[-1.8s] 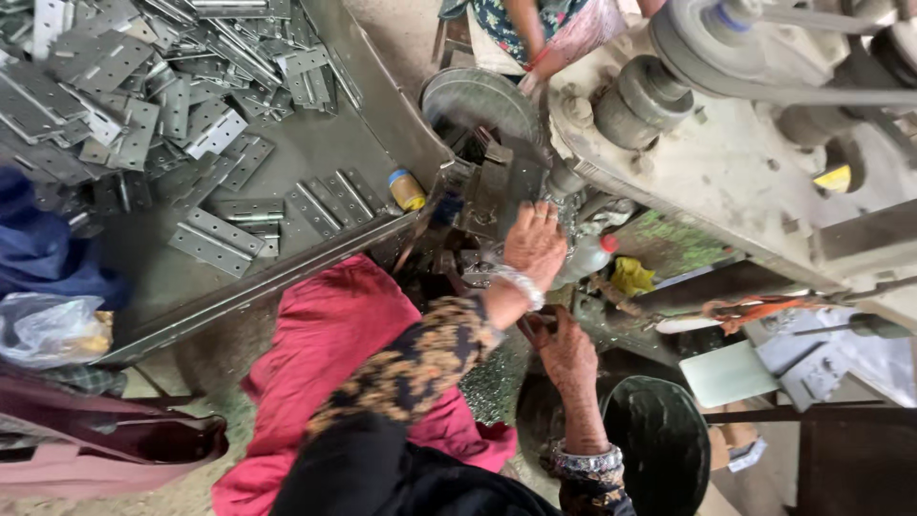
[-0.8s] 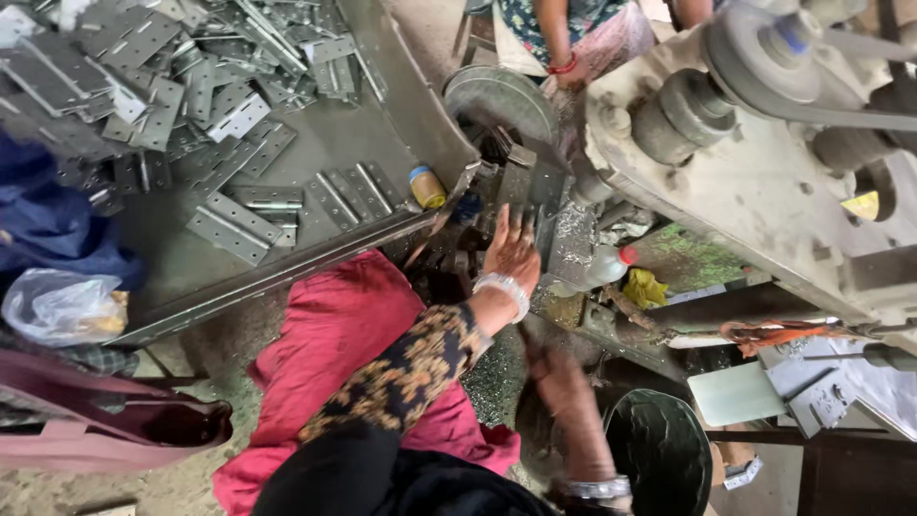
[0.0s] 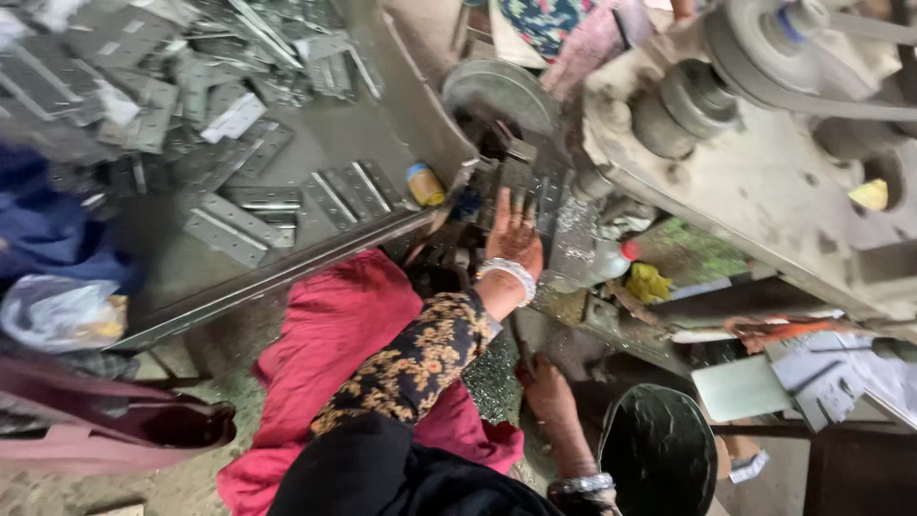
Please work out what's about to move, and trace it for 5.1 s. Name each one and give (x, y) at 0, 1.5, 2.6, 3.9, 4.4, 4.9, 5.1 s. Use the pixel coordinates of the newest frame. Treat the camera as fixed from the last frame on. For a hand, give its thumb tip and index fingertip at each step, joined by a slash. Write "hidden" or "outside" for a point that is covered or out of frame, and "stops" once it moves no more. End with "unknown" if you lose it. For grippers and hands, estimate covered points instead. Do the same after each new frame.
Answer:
steel hinge with holes: (529, 204) (549, 188) (549, 188) hidden hidden hidden hidden
steel hinge with holes: (332, 199) (343, 193) (518, 225) (538, 190) (530, 253) (530, 232) (524, 238)
metal machine lever: (521, 347) (538, 319) (534, 329) (524, 332) (535, 331) stops
left hand: (523, 240)/(530, 219) (337, 183)/(317, 166) (531, 254)/(525, 241) (526, 223)/(531, 203) (505, 277)/(513, 264) (529, 270)/(523, 261) (524, 276)/(520, 256)
right hand: (518, 367)/(532, 364) (565, 317)/(579, 309) (529, 345)/(547, 341) (533, 365)/(537, 359) (553, 316)/(570, 301) (536, 333)/(561, 318) (534, 329)/(561, 310)

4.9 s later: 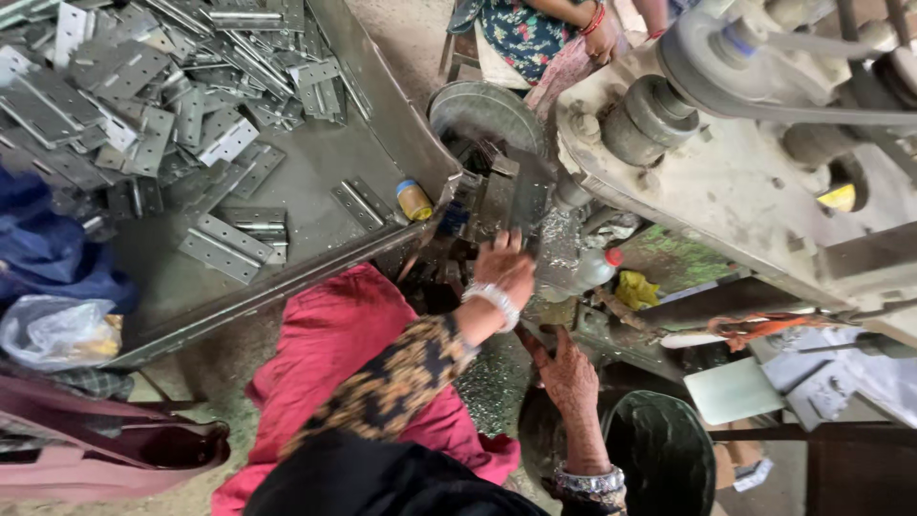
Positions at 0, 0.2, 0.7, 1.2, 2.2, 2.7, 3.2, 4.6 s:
steel hinge with holes: (519, 244) (513, 249) (508, 251) (516, 240) (526, 210) (529, 200) stops
steel hinge with holes: (362, 204) (362, 204) (362, 204) (362, 204) (362, 204) (362, 204) (357, 203) (507, 234)
metal machine lever: (529, 341) (529, 334) (521, 365) (522, 348) (512, 362) (512, 362) (531, 327) (519, 345)
small yellow bottle with blue cap: (413, 201) (413, 201) (413, 201) (413, 201) (413, 201) (413, 201) (396, 175) (394, 172)
left hand: (520, 280)/(514, 272) (514, 287)/(510, 267) (530, 287)/(516, 249) (519, 279)/(510, 251) (509, 242)/(514, 219) (515, 237)/(516, 220) (367, 197)/(369, 192) (512, 264)/(510, 239)
right hand: (529, 343)/(554, 327) (527, 339)/(553, 320) (517, 377)/(533, 372) (521, 372)/(540, 357) (519, 386)/(526, 382) (513, 393)/(521, 394) (556, 320)/(568, 311) (520, 364)/(534, 353)

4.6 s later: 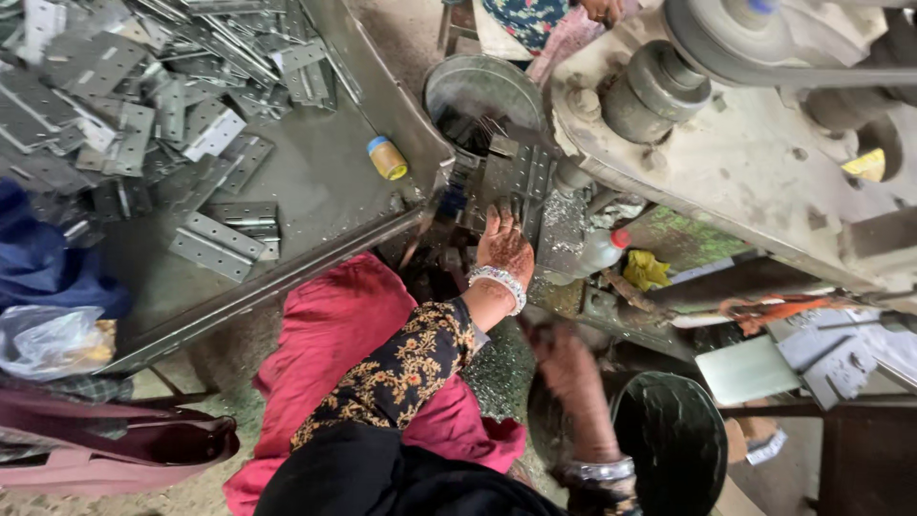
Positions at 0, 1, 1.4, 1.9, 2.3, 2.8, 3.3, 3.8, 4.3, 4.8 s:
steel hinge with holes: (509, 218) (515, 203) (518, 193) (527, 181) (531, 242) (508, 237) (519, 220) (522, 213) (529, 187) (537, 178)
metal machine lever: (526, 330) (519, 345) (521, 344) (521, 339) (533, 328) (532, 326) (525, 347) (532, 331) (529, 325) (525, 350)
left hand: (516, 248)/(513, 221) (521, 234)/(520, 202) (525, 224)/(525, 198) (518, 219)/(516, 198) (528, 261)/(536, 248) (516, 270)/(513, 249) (517, 254)/(519, 229) (526, 247)/(521, 228) (519, 228)/(523, 203) (534, 222)/(531, 202)
right hand: (527, 349)/(542, 337) (520, 363)/(535, 369) (515, 363)/(531, 363) (519, 362)/(536, 364) (547, 318)/(559, 306) (535, 328)/(559, 308) (528, 359)/(546, 362) (533, 355)/(547, 360) (552, 350)/(539, 342) (526, 364)/(539, 368)

